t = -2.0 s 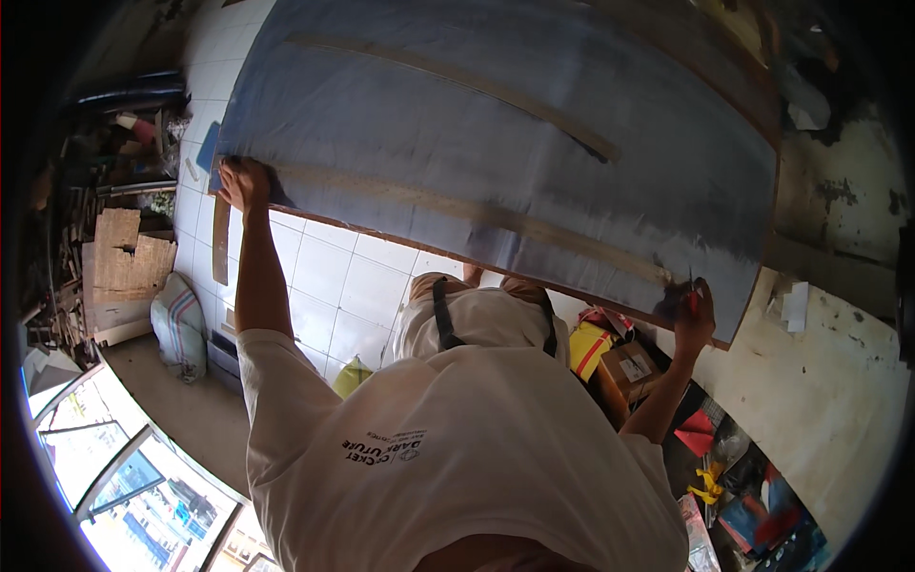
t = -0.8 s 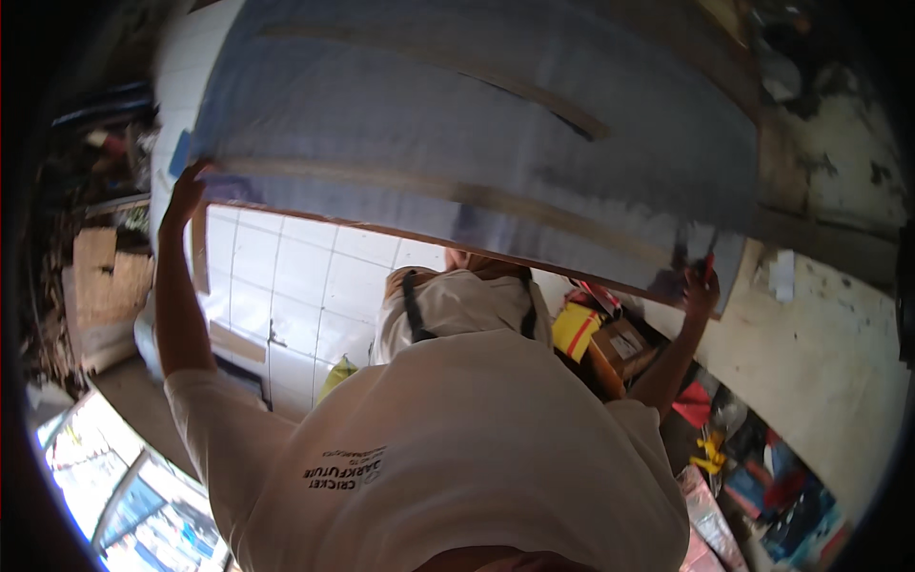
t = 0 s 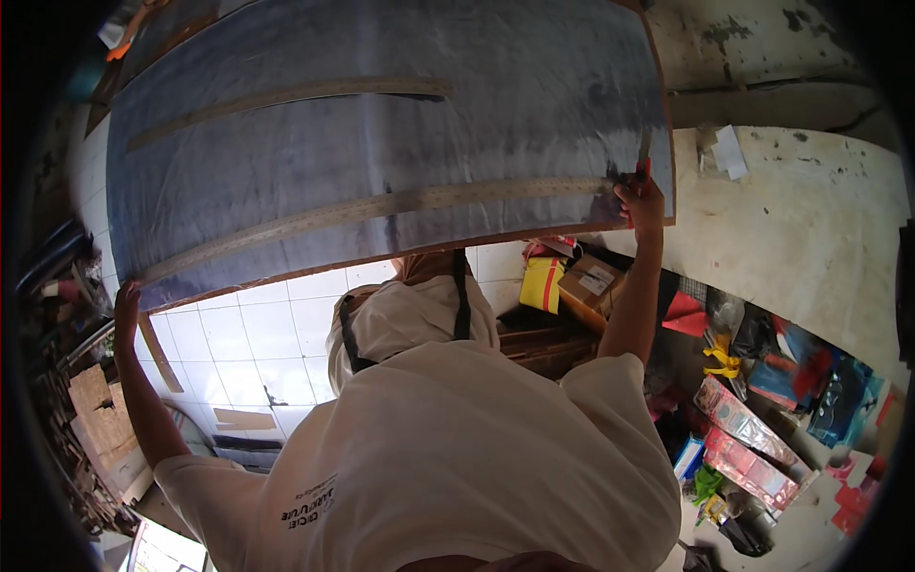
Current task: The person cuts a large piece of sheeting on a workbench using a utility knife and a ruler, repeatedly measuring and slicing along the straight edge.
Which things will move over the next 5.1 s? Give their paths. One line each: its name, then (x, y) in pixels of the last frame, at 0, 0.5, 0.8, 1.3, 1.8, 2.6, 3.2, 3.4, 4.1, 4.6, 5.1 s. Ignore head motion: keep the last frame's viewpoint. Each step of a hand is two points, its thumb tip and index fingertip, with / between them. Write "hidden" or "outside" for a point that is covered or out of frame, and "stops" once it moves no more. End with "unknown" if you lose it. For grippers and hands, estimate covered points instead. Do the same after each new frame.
long steel ruler: (389, 204) (370, 208) (341, 208) (304, 206) (279, 224) (266, 224) (260, 212) (275, 203) (290, 201) (283, 221) (288, 216)
red utility knife: (640, 173) (644, 170) (618, 140) (591, 109) (550, 69) stops
left hand: (136, 300)/(132, 286) (151, 284)/(145, 284) (158, 272)/(146, 273) (164, 270)/(145, 269) (166, 269)/(147, 269) (169, 263)/(145, 269) (141, 270)/(135, 277) stops
right hand: (613, 181)/(622, 172) (624, 182)/(630, 174) (615, 116)/(614, 109) (527, 37)/(546, 20) (192, 272)/(171, 258) stops

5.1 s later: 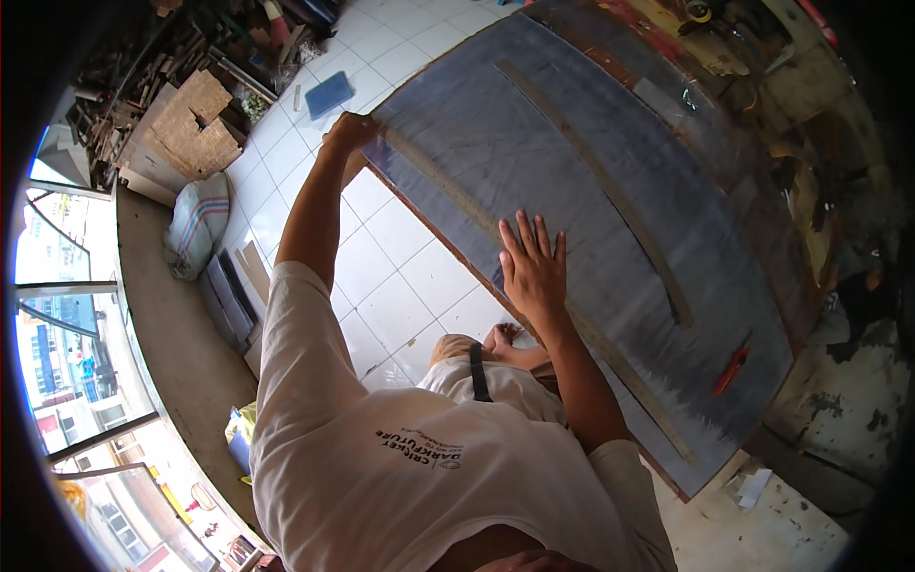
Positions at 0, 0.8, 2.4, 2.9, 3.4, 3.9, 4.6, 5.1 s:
long steel ruler: (529, 263) (529, 264) (523, 278) (551, 299) (547, 301) (551, 309) (569, 330) (573, 332)
left hand: (377, 124)/(371, 125) (367, 123)/(373, 123) (359, 129)/(341, 129) (384, 123)/(365, 119) (377, 121)/(358, 118) (369, 120)/(360, 117) (365, 114)/(359, 113) (367, 112)/(356, 113)
right hand: (504, 252)/(503, 221) (506, 251)/(504, 220) (502, 261)/(514, 231) (545, 296)/(568, 269) (580, 330)/(604, 305) (625, 369)/(646, 348) (653, 396)/(673, 380) (669, 411)/(689, 397)

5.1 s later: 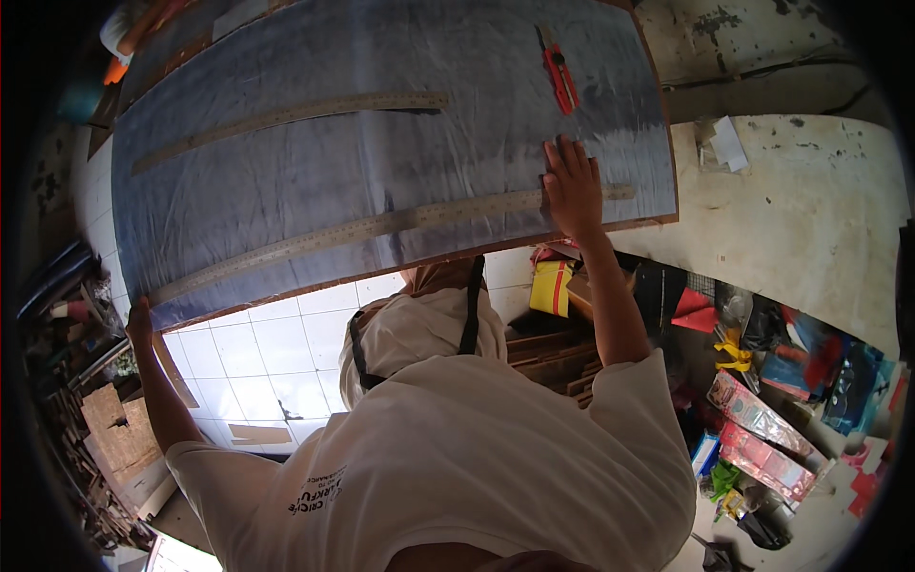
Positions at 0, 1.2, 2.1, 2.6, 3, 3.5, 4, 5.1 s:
long steel ruler: (393, 222) (371, 227) (381, 225) (396, 223) (402, 221) (448, 213) (455, 212) (462, 211)
red utility knife: (559, 76) (559, 76) (559, 76) (559, 76) (559, 76) (559, 76) (528, 54) (579, 246)
left hand: (142, 295)/(142, 302) (144, 297)/(141, 303) (146, 294)/(145, 303) (163, 239)/(134, 235) (550, 187)/(565, 159) (554, 180)/(558, 150) (544, 177)/(553, 152) (560, 191)/(562, 152)
right hand: (547, 175)/(549, 143) (599, 165)/(598, 137) (599, 166)/(600, 138) (597, 168)/(598, 141) (587, 166)/(591, 138) (586, 166)/(589, 140) (528, 65)/(539, 48) (578, 284)/(585, 229)

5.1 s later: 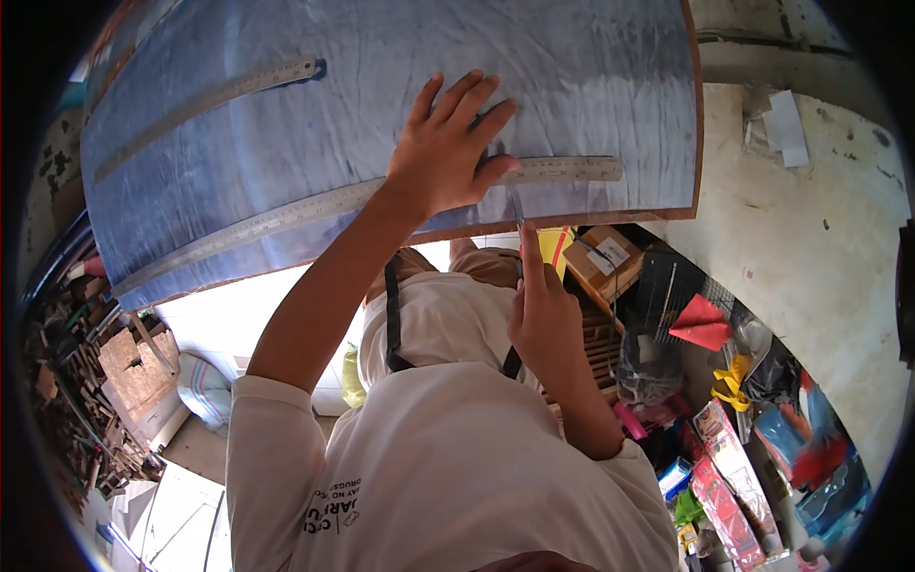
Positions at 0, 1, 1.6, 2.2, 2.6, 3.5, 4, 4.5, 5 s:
long steel ruler: (357, 196) (361, 195) (358, 193) (357, 189) (358, 188) (335, 189) (337, 181) (329, 171) (240, 125)
red utility knife: (525, 243) hidden hidden (521, 261) (519, 262) (586, 181) (552, 163) (547, 152) (537, 126)
left hand: (509, 161)/(511, 106) (509, 160)/(512, 106) (510, 157)/(510, 105) (510, 154)/(511, 101) (509, 156)/(510, 101) (500, 138)/(501, 106) (359, 208)/(353, 174) (320, 214)/(317, 178) (297, 149)/(303, 104)
right hand: (519, 293)/(533, 222) (511, 288)/(525, 218) (509, 295)/(524, 227) (521, 291)/(534, 229) (508, 291)/(530, 220) (583, 182)/(584, 159) (567, 170)/(551, 143) (548, 171)/(539, 133) (530, 142)/(529, 98)

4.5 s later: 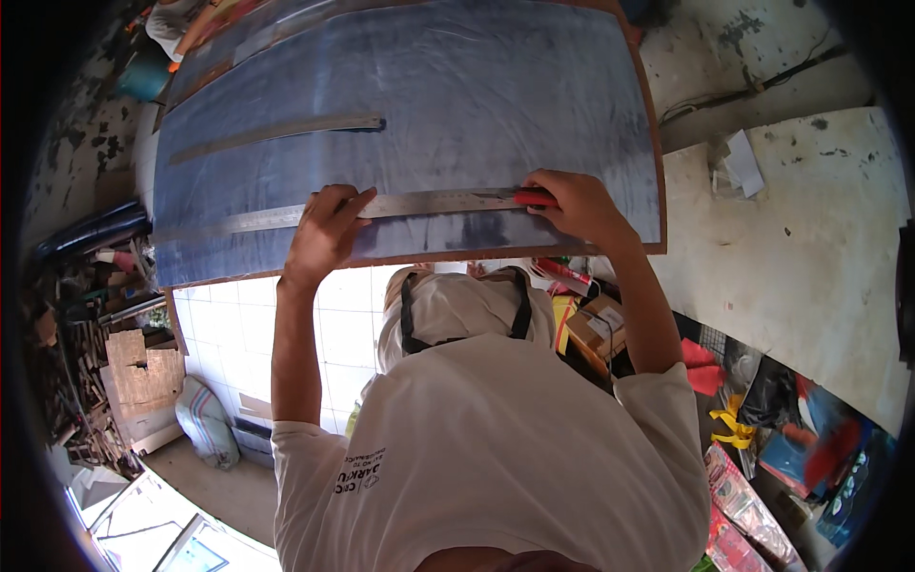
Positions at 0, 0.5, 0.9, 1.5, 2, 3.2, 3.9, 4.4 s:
long steel ruler: (375, 206) (335, 152) (329, 89) (367, 71) (344, 63) stops
shorter steel ruler: (272, 132) (272, 132) (272, 132) (282, 135) (273, 137) (284, 151) (310, 187) (332, 182)
red utility knife: (533, 199) (525, 177) (510, 95) (521, 45) (376, 127) (394, 189) (438, 245) (460, 288)
left hand: (366, 226)/(371, 195) (361, 173)/(372, 142) (366, 100)/(378, 75) (286, 143)/(288, 121) (282, 174)/(276, 151) (215, 506)/(230, 518) (118, 467)/(123, 463) (197, 171)/(208, 168)
right hand: (534, 214)/(527, 185) (521, 191)/(518, 158) (509, 108)/(509, 81) (517, 54)/(519, 34) (374, 139)/(365, 110) (393, 200)/(393, 174) (435, 259)/(438, 235) (452, 301)/(457, 281)

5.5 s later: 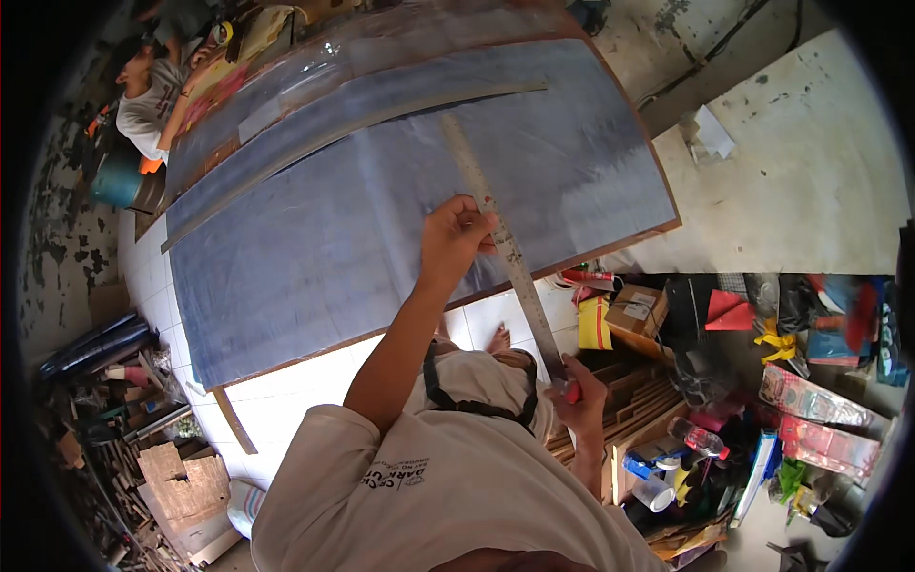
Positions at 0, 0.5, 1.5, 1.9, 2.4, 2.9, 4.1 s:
shorter steel ruler: (505, 243) (545, 244) (532, 237) (545, 271) (544, 277) (551, 273) (535, 313)
red utility knife: (570, 390) (579, 392) (594, 394) (609, 403) (603, 406) (605, 405) (590, 421)
left hand: (494, 214)/(488, 213) (549, 238)/(547, 205) (503, 189)/(515, 146) (495, 172)/(500, 168) (470, 182)/(487, 158) (493, 183)/(498, 153) (501, 247)/(476, 218)
right hand: (548, 389)/(565, 359) (569, 380)/(586, 362) (578, 386)/(588, 369) (579, 417)/(574, 400) (573, 418)/(578, 405) (576, 416)/(577, 404) (571, 425)/(581, 390)

